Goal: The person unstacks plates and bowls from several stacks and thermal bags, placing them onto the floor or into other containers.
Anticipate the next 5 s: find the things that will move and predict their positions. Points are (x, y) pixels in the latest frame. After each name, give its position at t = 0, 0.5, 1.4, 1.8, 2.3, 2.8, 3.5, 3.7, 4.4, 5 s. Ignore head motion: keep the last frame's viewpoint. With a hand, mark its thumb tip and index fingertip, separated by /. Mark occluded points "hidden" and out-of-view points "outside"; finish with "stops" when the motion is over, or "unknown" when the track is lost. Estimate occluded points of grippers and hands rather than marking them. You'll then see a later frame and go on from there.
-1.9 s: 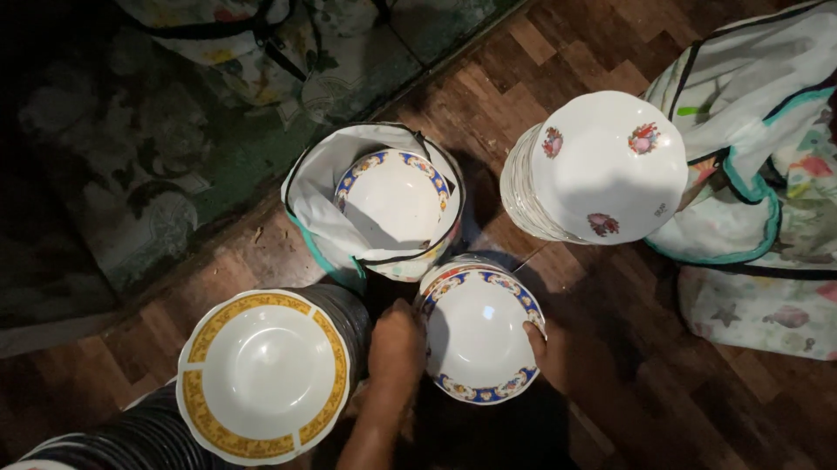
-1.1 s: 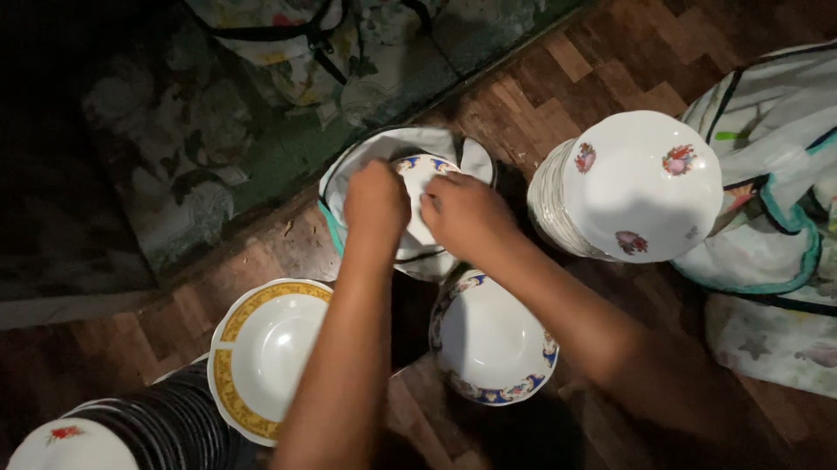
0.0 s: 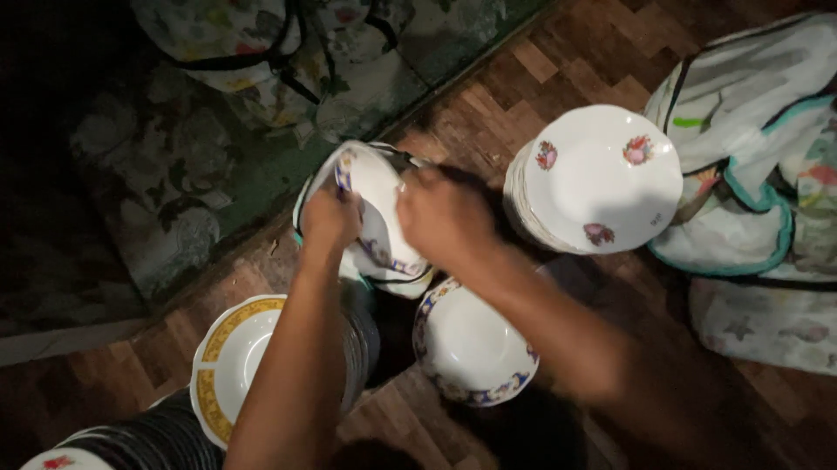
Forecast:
white bowl with blue patterned rim: (379, 209) (532, 349) (490, 347) (481, 345) (481, 345) (481, 345) hidden hidden hidden hidden
white bowl with blue patterned rim: hidden (410, 218) (410, 218) (410, 218) (403, 225) (376, 220) (525, 359) (502, 361) (488, 355) (483, 355)
left hand: (353, 193)/(345, 187) (444, 341)/(441, 340) (425, 335)/(420, 339) (393, 240)/(389, 251) (359, 208)/(355, 191) (348, 200)/(344, 188) (446, 322)/(439, 325) (433, 338)/(431, 338) (425, 326)/(418, 332) (377, 221)/(376, 217)
right hand: (404, 194)/(413, 192) (601, 347)/(598, 352) (536, 349)/(552, 358) (461, 255)/(460, 238) (433, 195)/(435, 185) (403, 211)/(403, 210) (589, 353)/(586, 360) (554, 356)/(553, 367) (533, 351)/(545, 362) (429, 217)/(434, 217)

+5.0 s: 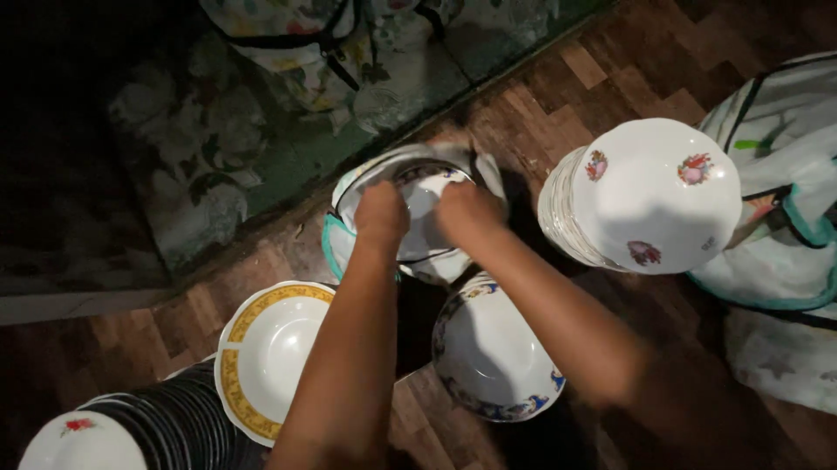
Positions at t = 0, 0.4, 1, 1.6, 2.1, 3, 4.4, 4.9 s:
white bowl with blue patterned rim: (424, 210) (422, 215) (398, 187) (519, 365) (502, 352) (497, 347) (497, 347) hidden
white bowl with blue patterned rim: hidden hidden hidden (417, 207) (417, 207) (417, 207) (468, 186) (515, 355)
left hand: (393, 205)/(392, 201) (377, 201)/(376, 187) (359, 166)/(358, 160) (443, 339)/(442, 339) (430, 335)/(428, 345) (386, 201)/(382, 191) (378, 181)/(382, 198) (456, 342)/(447, 342)
right hand: (447, 204)/(452, 205) (464, 210)/(468, 209) (433, 180)/(447, 187) (579, 369)/(571, 367) (547, 362)/(557, 360) (408, 194)/(417, 188) (557, 222)/(569, 212) (576, 365)/(577, 368)

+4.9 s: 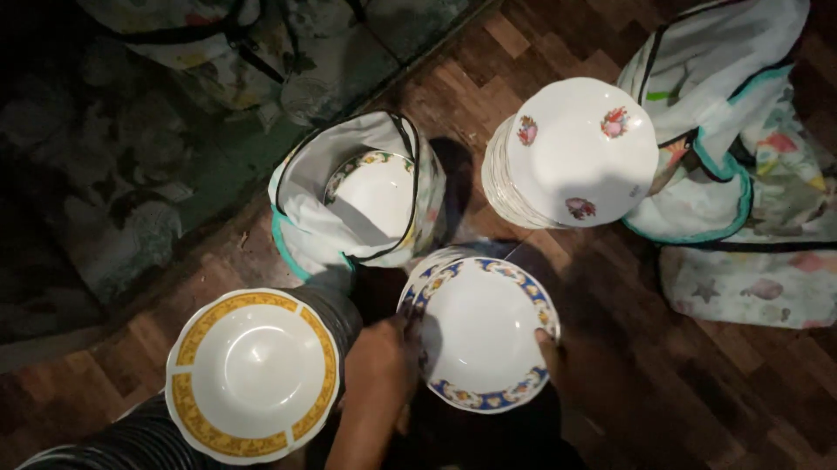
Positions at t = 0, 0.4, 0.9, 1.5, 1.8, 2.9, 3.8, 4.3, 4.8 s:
white bowl with blue patterned rim: (481, 334) (471, 339) (474, 339) (454, 336) (454, 336) hidden hidden hidden hidden
white bowl with green patterned rim: (373, 196) (373, 196) (373, 196) (373, 196) (365, 220) (483, 314) (469, 354) (452, 355) (452, 355)
left hand: (416, 328)/(409, 330) (406, 324)/(393, 339) (404, 330)/(396, 341) (327, 207)/(327, 209) (328, 210)/(326, 202) (386, 308)/(392, 302) (385, 347)/(385, 359) (357, 223)/(350, 225) (337, 212)/(331, 200)
right hand: (538, 335)/(541, 338) (518, 345)/(520, 345) (511, 343)/(524, 350) (399, 203)/(403, 201) (403, 190)/(402, 170) (559, 313)/(539, 314) (516, 360)/(524, 359) (364, 243)/(364, 233) (422, 229)/(426, 223)

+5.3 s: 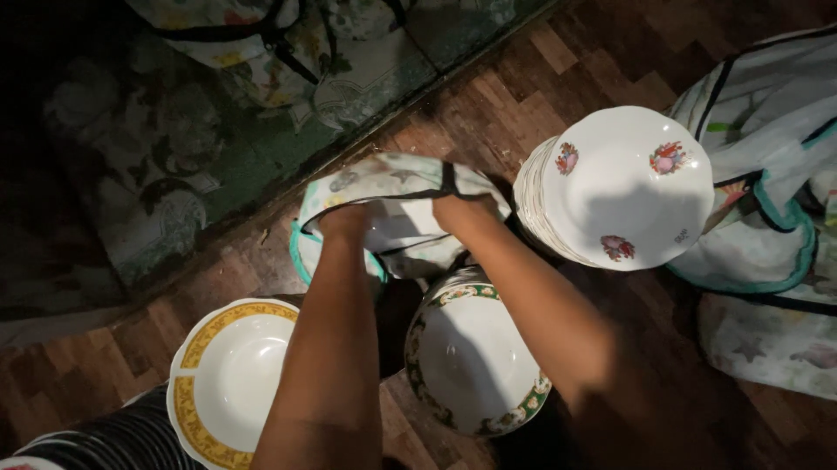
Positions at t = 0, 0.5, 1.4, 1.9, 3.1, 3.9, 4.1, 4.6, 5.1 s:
white bowl with green patterned rim: (400, 222) (402, 189) (513, 387) (506, 383) (484, 380) (484, 380) (484, 380) hidden hidden
white bowl with green patterned rim: hidden hidden (413, 217) (413, 217) (403, 238) (380, 204) (471, 253) (508, 385) (494, 383)
left hand: (365, 195)/(360, 184) (339, 182)/(341, 167) (433, 374)/(419, 382) (425, 369)/(410, 385) (365, 229)/(364, 223) (329, 192)/(318, 179) (360, 272)/(370, 280) (417, 417)/(409, 394) (419, 368)/(415, 386)
right hand: (433, 206)/(432, 200) (449, 204)/(455, 203) (561, 389)/(560, 376) (550, 390)/(557, 387) (447, 216)/(457, 201) (432, 211)/(444, 212) (562, 294)/(559, 278) (566, 403)/(561, 385) (545, 398)/(546, 389)

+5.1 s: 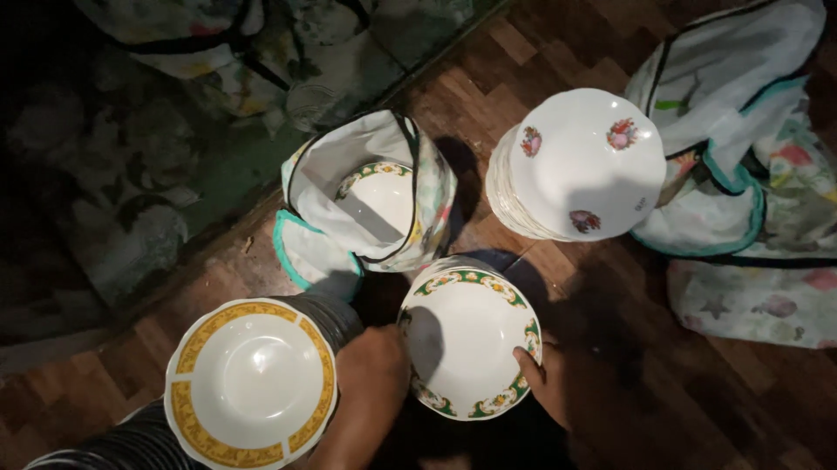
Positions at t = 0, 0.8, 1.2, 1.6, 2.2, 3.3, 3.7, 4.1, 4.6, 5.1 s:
white bowl with green patterned rim: (468, 343) (455, 332) (455, 332) (455, 332) hidden hidden hidden hidden hidden hidden
white bowl with green patterned rim: (378, 200) (378, 200) (374, 201) (340, 164) (485, 321) (454, 334) stops
white bowl with orange patterned rim: hidden hidden hidden hidden (374, 199) (374, 199) (374, 199) (379, 215) (355, 201) (434, 187)
left hand: (397, 337)/(394, 355) (338, 202)/(334, 189) (331, 186)/(325, 180) (318, 163)/(311, 163) (405, 327)/(397, 332) (372, 301)/(369, 299) (358, 204)/(359, 182) (347, 205)/(342, 191) (351, 189)/(338, 182) (335, 216)/(336, 206)
right hand: (517, 352)/(519, 345) (417, 202)/(420, 203) (410, 192)/(422, 197) (377, 159)/(389, 161) (543, 334)/(533, 330) (472, 299)/(485, 285) (404, 200)/(415, 200) (413, 199)/(415, 191) (375, 192)/(371, 174) (514, 212)/(518, 208)

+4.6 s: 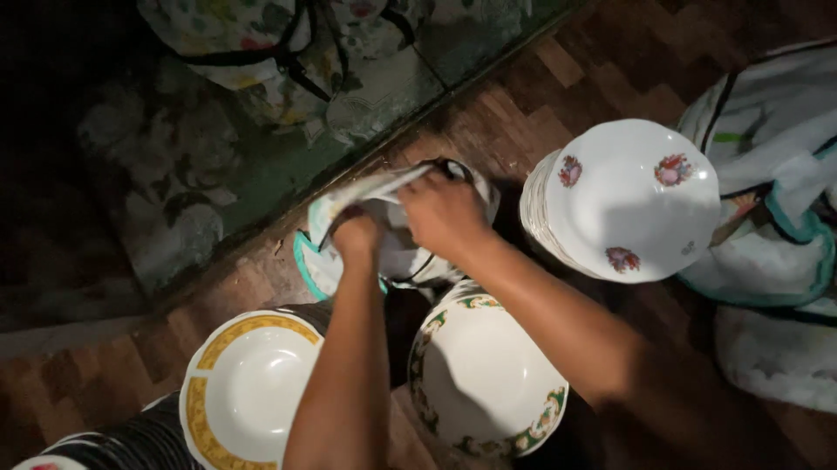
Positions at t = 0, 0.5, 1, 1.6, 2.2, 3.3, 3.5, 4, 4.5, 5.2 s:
white bowl with orange patterned rim: (391, 222) (498, 236) (517, 371) (501, 372) (500, 376) (500, 376) (500, 376) hidden hidden hidden
white bowl with orange patterned rim: hidden hidden (424, 220) (424, 220) (424, 220) (415, 198) (430, 162) (547, 377) (528, 378) (518, 391)
left hand: (382, 203)/(370, 194) (374, 240)/(374, 229) (425, 354)/(419, 358) (414, 348)/(415, 359) (407, 233)/(413, 200) (395, 201)/(384, 189) (379, 171)/(352, 146) (445, 375)/(439, 369) (442, 402)/(431, 388) (415, 269)/(405, 266)
right hand: (410, 213)/(408, 194) (565, 254)/(568, 248) (569, 379)/(559, 370) (544, 385)/(554, 381) (442, 210)/(447, 210) (441, 191)/(442, 188) (479, 166)/(493, 166) (606, 397)/(587, 395) (579, 401)/(572, 391) (466, 267)/(478, 257)

